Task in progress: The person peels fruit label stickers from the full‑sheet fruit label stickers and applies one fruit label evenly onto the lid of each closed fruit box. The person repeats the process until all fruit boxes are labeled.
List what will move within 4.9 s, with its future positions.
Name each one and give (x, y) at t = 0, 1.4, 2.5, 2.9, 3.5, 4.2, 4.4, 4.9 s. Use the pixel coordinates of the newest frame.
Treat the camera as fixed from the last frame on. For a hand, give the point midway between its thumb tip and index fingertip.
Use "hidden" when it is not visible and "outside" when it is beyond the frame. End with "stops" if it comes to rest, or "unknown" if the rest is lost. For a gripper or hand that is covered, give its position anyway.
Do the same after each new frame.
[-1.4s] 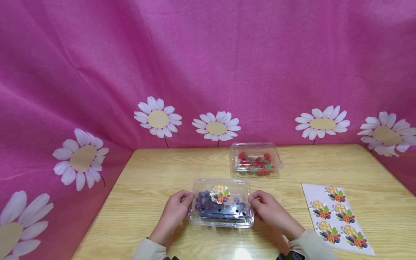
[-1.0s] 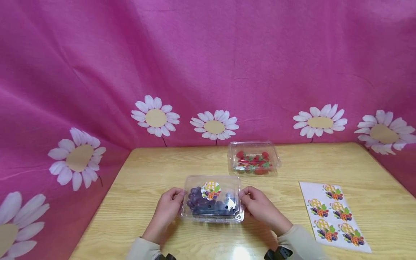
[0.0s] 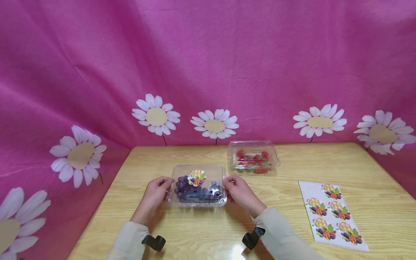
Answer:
clear plastic box of grapes: (198, 185) (188, 170) (184, 161) (183, 160) stops
left hand: (176, 179) (169, 166) (166, 157) (166, 158) (167, 157) (166, 157) (166, 157) (161, 157)
right hand: (225, 181) (215, 169) (209, 163) (208, 160) (208, 160) (206, 159) (206, 159) (211, 161)

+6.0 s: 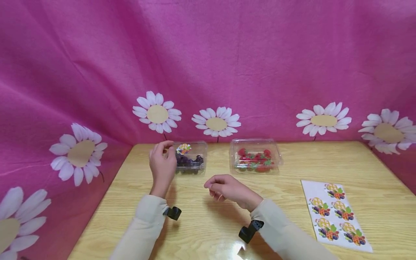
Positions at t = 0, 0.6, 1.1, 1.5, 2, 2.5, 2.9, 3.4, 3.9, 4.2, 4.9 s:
left hand: (177, 144) (202, 148) (211, 149) (221, 151) (227, 153) (228, 154) (231, 158) (235, 159) stops
right hand: (210, 184) (221, 186) (241, 179) (262, 166) (272, 158) (283, 148) (286, 151) (280, 159) stops

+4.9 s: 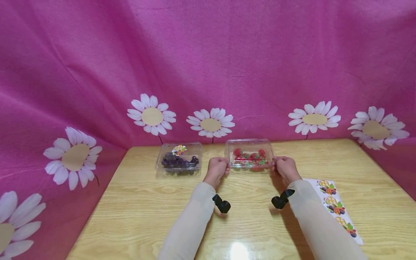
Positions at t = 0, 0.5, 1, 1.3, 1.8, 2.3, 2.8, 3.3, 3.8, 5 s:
clear plastic box of strawberries: (250, 155) (248, 159) (241, 165) (238, 173) (234, 188) (229, 189) stops
left hand: (231, 160) (228, 164) (219, 173) (214, 181) (209, 196) (204, 199) (204, 200) (202, 196) (197, 183) (198, 185)
right hand: (273, 158) (271, 161) (267, 170) (266, 178) (264, 194) (258, 196) (258, 197) (260, 197) (279, 191) (331, 181)

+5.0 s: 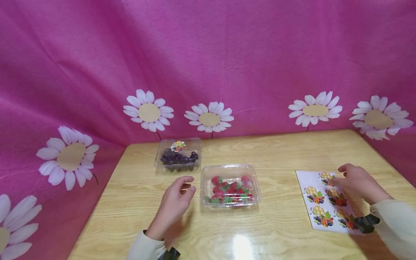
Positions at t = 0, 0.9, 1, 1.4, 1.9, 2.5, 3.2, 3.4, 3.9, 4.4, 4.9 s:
white sheet of fruit stickers: (328, 200) (328, 198) (326, 197) (326, 193) (325, 192) (327, 184) (321, 177) (314, 168) (298, 156) (269, 156) (250, 165)
colorful fruit label sticker: (328, 178) (327, 174) (323, 173) (321, 168) (318, 167) (318, 159) (313, 155) (308, 150) (295, 141) (262, 139) (237, 142)
left hand: (198, 181) (199, 176) (197, 176) (196, 176) (195, 175) (194, 174) (197, 173) (202, 169) (231, 160) (257, 154) (243, 150)
right hand: (333, 174) (326, 179) (326, 174) (324, 165) (324, 164) (325, 157) (321, 155) (317, 151) (305, 143) (274, 141) (248, 147)

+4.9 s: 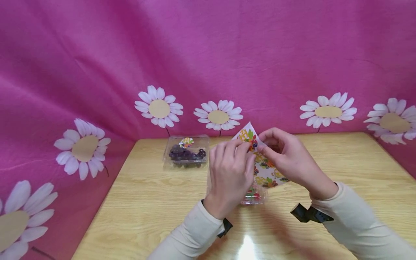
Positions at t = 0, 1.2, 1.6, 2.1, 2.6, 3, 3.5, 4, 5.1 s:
white sheet of fruit stickers: (261, 162) (257, 163) (258, 164) (258, 163) (256, 163) (257, 164) (257, 164) (285, 156) hidden
colorful fruit label sticker: (248, 139) (248, 140) (253, 142) (250, 146) (246, 146) (244, 146) (241, 146) (233, 147) (233, 153)
left hand: (253, 149) (251, 149) (250, 149) (247, 149) (242, 147) (239, 147) (234, 148) (225, 147) (225, 154)
right hand: (257, 145) (253, 151) (255, 152) (256, 150) (258, 150) (260, 150) (266, 151) (294, 144) unknown

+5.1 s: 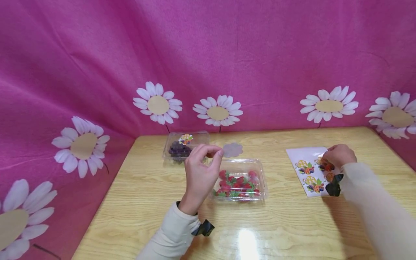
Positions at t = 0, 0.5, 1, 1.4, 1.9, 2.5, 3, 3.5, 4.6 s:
colorful fruit label sticker: (232, 149) (229, 151) (228, 151) (227, 151) (229, 153) (232, 154) (241, 160) (253, 174) (245, 175)

